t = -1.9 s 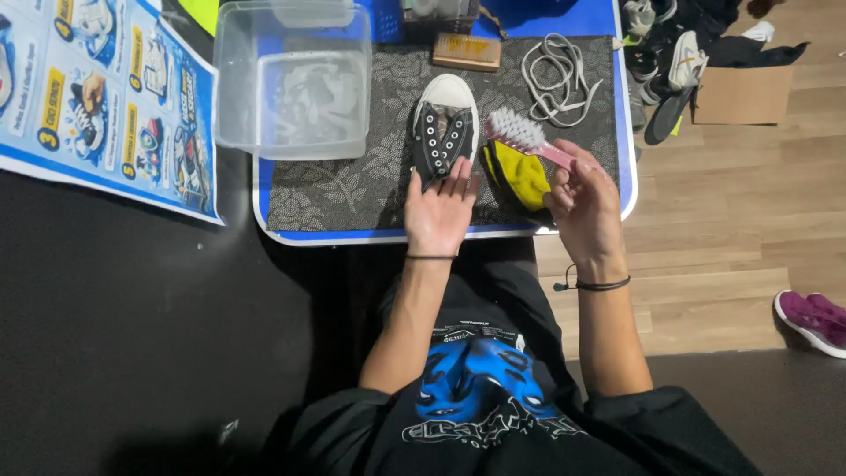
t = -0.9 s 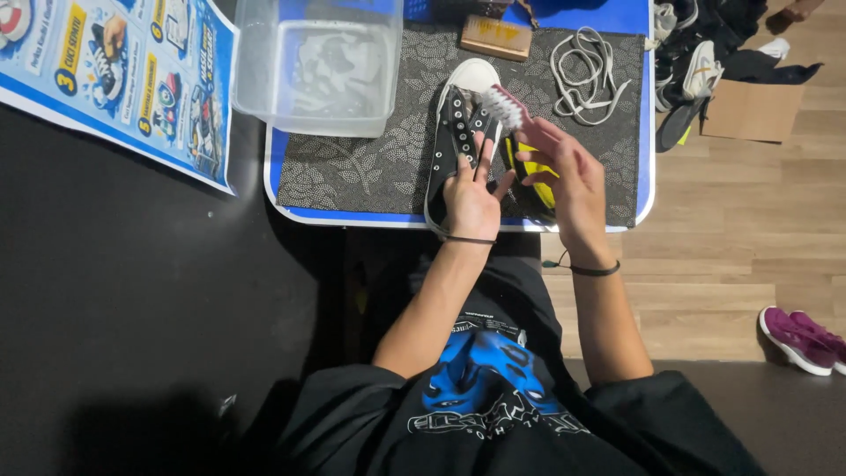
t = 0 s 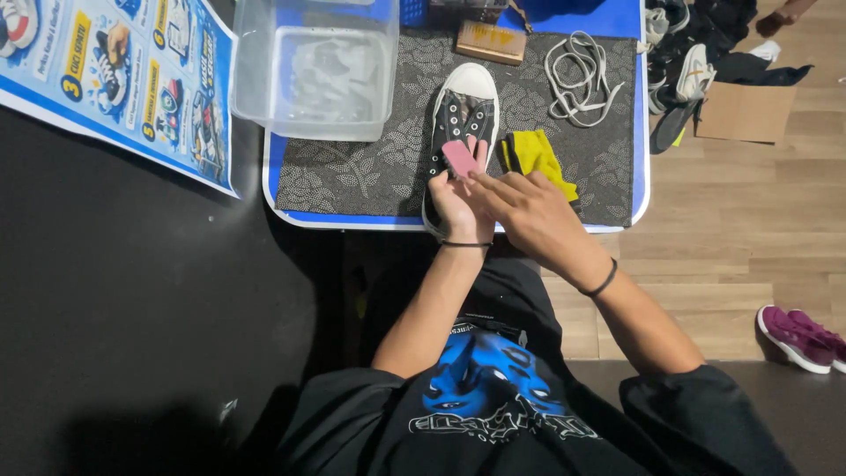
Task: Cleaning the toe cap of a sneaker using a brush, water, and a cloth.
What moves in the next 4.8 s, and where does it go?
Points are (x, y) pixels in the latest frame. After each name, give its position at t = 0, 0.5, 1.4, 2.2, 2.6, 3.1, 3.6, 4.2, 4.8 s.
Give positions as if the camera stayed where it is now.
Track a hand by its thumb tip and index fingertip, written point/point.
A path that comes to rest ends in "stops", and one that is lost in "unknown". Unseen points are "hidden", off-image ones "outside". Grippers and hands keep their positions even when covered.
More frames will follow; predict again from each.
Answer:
pink cleaning brush: (467, 168) (462, 143) (459, 162) (466, 172) (456, 122) (471, 151) (451, 115) (458, 130) (458, 156)
left hand: (447, 166)/(464, 147) (450, 156)/(469, 154) (448, 162)/(463, 138) (443, 161)/(461, 138) (444, 164)/(458, 153) (460, 149)/(465, 143) (474, 149)/(471, 145) (480, 148)/(482, 165) (487, 144)/(492, 150)
right hand: (489, 203)/(474, 192) (488, 178)/(463, 157) (489, 195)/(468, 180) (500, 209)/(472, 189) (479, 161)/(453, 133) (507, 184)/(480, 164) (475, 148)/(453, 126) (498, 151)/(469, 143) (503, 174)/(479, 162)

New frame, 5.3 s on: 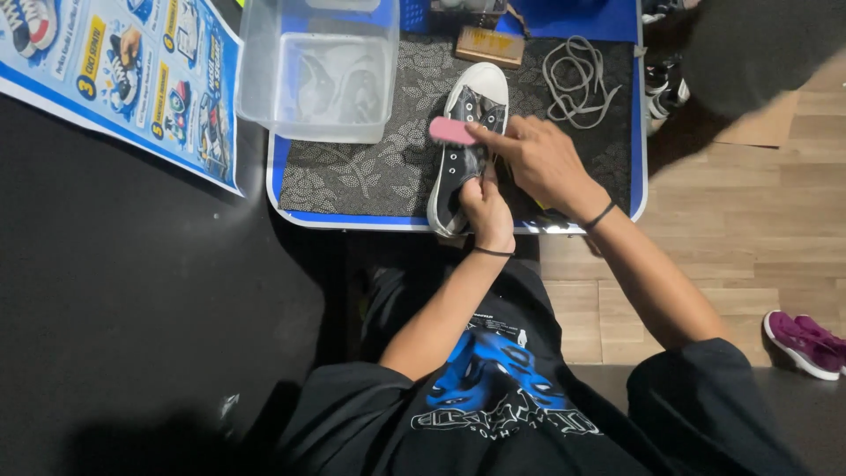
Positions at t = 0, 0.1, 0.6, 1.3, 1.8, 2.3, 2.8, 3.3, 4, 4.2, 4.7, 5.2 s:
pink cleaning brush: (464, 134) (459, 156) (469, 125) (479, 147) (492, 122) (477, 175) (480, 148) (493, 118) (501, 107) (483, 154) (487, 133) (492, 139)
left hand: (489, 170)/(496, 169) (490, 168)/(498, 168) (492, 175)/(498, 178) (492, 172)/(501, 174) (496, 173)/(503, 177) (498, 173)/(504, 175) (493, 174)/(503, 180) (498, 178)/(505, 179) (499, 180)/(506, 184) (499, 178)/(513, 181) stops
right hand: (507, 144)/(473, 131) (501, 164)/(468, 151) (512, 134)/(478, 120) (527, 150)/(492, 144) (538, 127)/(502, 118) (521, 175)/(487, 173) (522, 157)/(489, 148) (536, 135)/(502, 118) (530, 153)/(510, 110) (515, 179)/(492, 160) (507, 170)/(490, 141) (516, 169)/(494, 140)

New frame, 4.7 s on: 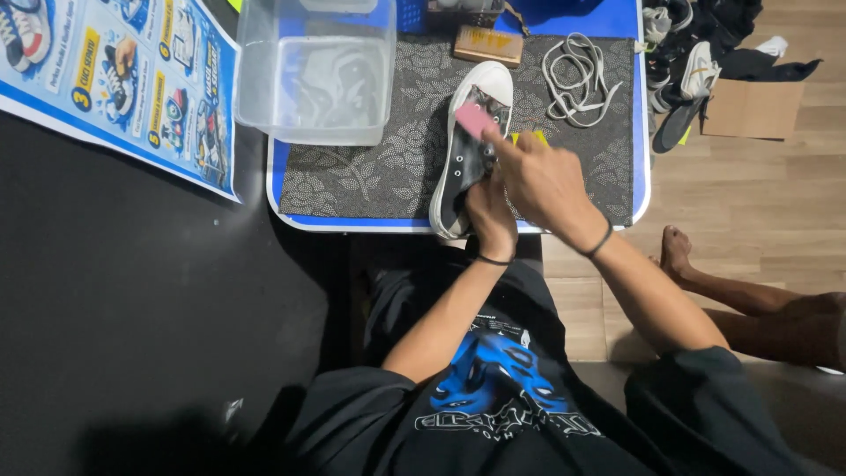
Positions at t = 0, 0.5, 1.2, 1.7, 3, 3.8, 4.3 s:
pink cleaning brush: (485, 128) (489, 134) (487, 137) (483, 156) (468, 180) (466, 200) (471, 161)
left hand: (495, 173)/(513, 185) (496, 169)/(514, 183) (497, 180)/(511, 187) (503, 181)/(516, 194) (513, 197)/(515, 190) (507, 213)/(511, 184) (523, 209)/(518, 211)
right hand: (506, 166)/(488, 137) (514, 164)/(492, 136) (509, 176)/(489, 140) (514, 194)/(490, 159) (486, 215)/(471, 183) (493, 234)/(474, 203) (493, 188)/(476, 144)

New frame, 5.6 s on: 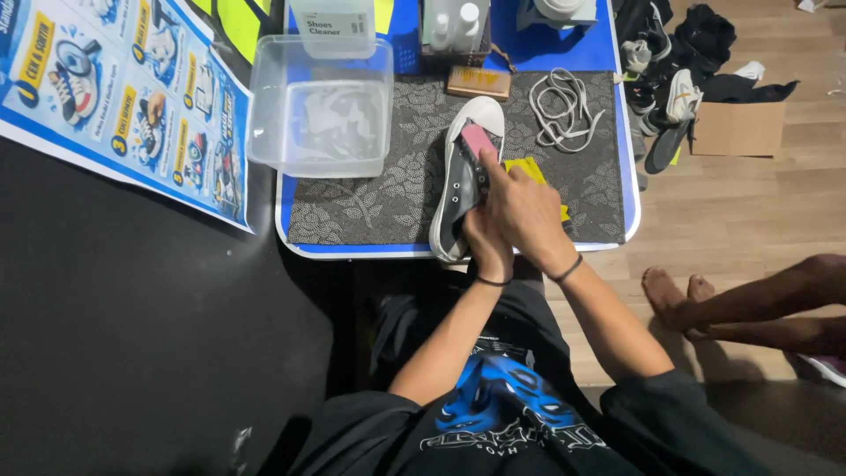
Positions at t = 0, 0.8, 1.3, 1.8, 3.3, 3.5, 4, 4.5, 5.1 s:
pink cleaning brush: (484, 151) (477, 167) (482, 159) (464, 213) (457, 229) (493, 183) (483, 150) (585, 170) (581, 180)
left hand: (494, 202)/(501, 207) (497, 202)/(504, 207) (498, 201)/(508, 215) (502, 237)/(494, 210) (503, 218)/(497, 200) (496, 191)/(509, 196) (491, 196)/(499, 209) (478, 175)/(485, 167) (456, 178)/(461, 173)
right hand: (496, 186)/(482, 154) (478, 211)/(473, 170) (493, 193)/(475, 158) (486, 242)/(462, 216) (485, 264)/(460, 230) (510, 216)/(497, 189) (498, 183)/(482, 155) (597, 171)/(593, 175) (509, 205)/(525, 174)

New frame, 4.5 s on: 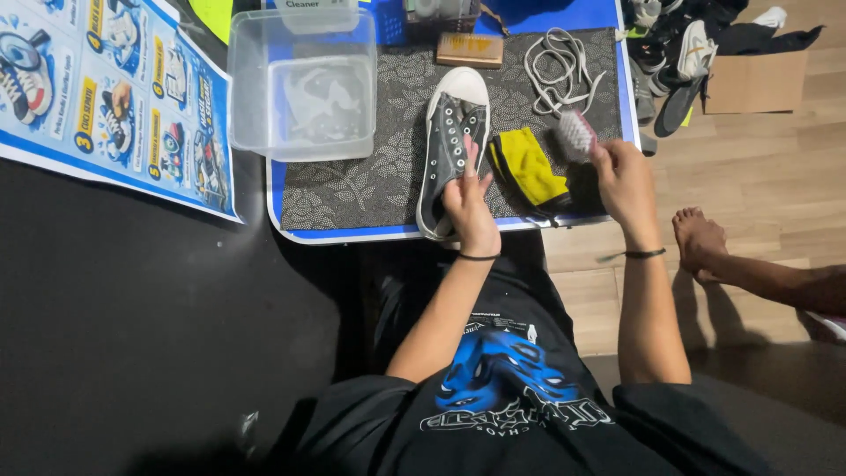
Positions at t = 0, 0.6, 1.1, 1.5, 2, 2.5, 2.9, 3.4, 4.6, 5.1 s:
black sneaker with white toe cap: (452, 148) (449, 149) (447, 148) (439, 150) (442, 144) (435, 157) stops
yellow and black cloth: (530, 169) (518, 158) (541, 132) (422, 103) (393, 188) (406, 134) (391, 196) (410, 137) (383, 136) (380, 157)
left hand: (470, 159)/(478, 150) (449, 163)/(454, 157) (448, 162)/(450, 163) (449, 162)/(449, 165) (400, 173)/(423, 150) (422, 179)/(450, 167) (406, 169)/(434, 152) (441, 162)/(451, 171) (435, 165)/(445, 163) (415, 171)/(430, 148)
right hand: (597, 147)/(593, 150) (505, 188)/(521, 154) (555, 124)/(552, 106) (444, 111)/(419, 95) (452, 185)/(423, 178) (440, 147)/(431, 140) (458, 198)/(445, 182) (452, 129)/(445, 116) (426, 130)/(423, 113) (436, 158)/(424, 148)

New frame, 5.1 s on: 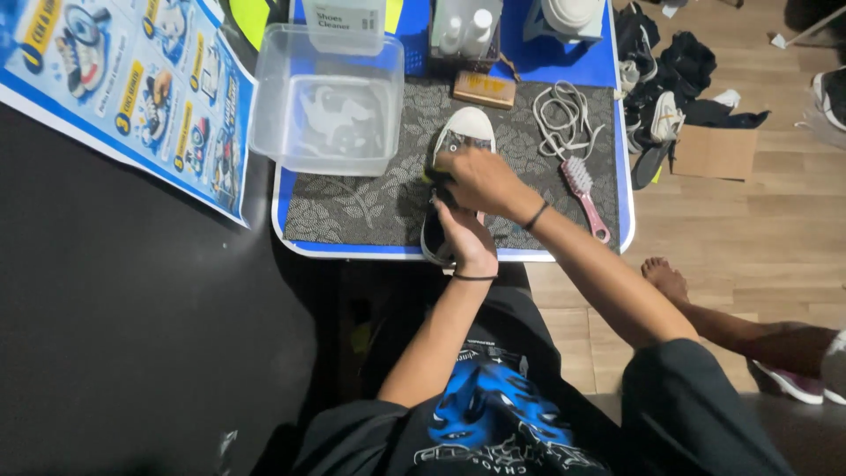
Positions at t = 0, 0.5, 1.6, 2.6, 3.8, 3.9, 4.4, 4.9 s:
yellow and black cloth: (439, 173) (449, 191) (446, 197) (441, 164) (456, 123) (446, 151) (471, 180) (466, 182)
left hand: (432, 195)/(446, 175) (432, 195)/(443, 180) (429, 196)/(442, 179) (441, 201)/(456, 177) (460, 198)/(466, 190) (464, 198)/(466, 187) (474, 207)/(479, 200) (477, 200)/(492, 210)
right hand: (453, 184)/(442, 173) (456, 189)/(448, 176) (450, 206)/(443, 196) (455, 170)/(458, 166) (446, 126)/(463, 107) (468, 153)/(449, 141) (478, 195)/(467, 194) (491, 191)/(462, 177)

